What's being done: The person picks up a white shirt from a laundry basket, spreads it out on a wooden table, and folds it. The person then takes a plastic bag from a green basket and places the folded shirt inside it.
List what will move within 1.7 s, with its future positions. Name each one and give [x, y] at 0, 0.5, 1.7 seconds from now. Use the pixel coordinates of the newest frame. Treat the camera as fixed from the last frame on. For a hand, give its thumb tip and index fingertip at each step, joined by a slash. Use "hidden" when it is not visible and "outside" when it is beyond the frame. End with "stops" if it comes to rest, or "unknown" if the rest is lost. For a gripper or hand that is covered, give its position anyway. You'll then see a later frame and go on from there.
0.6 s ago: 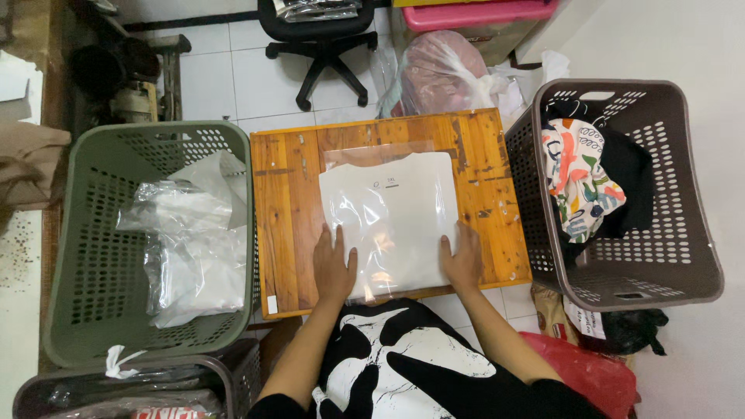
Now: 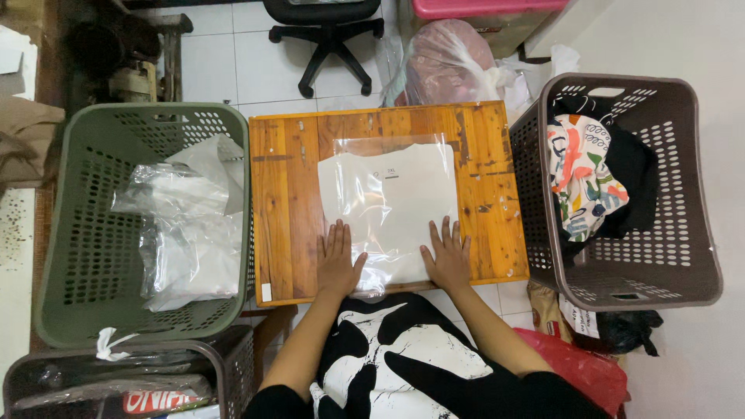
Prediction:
right hand: [421, 248]/[429, 223] [422, 248]/[428, 224] [444, 149]/[442, 147]

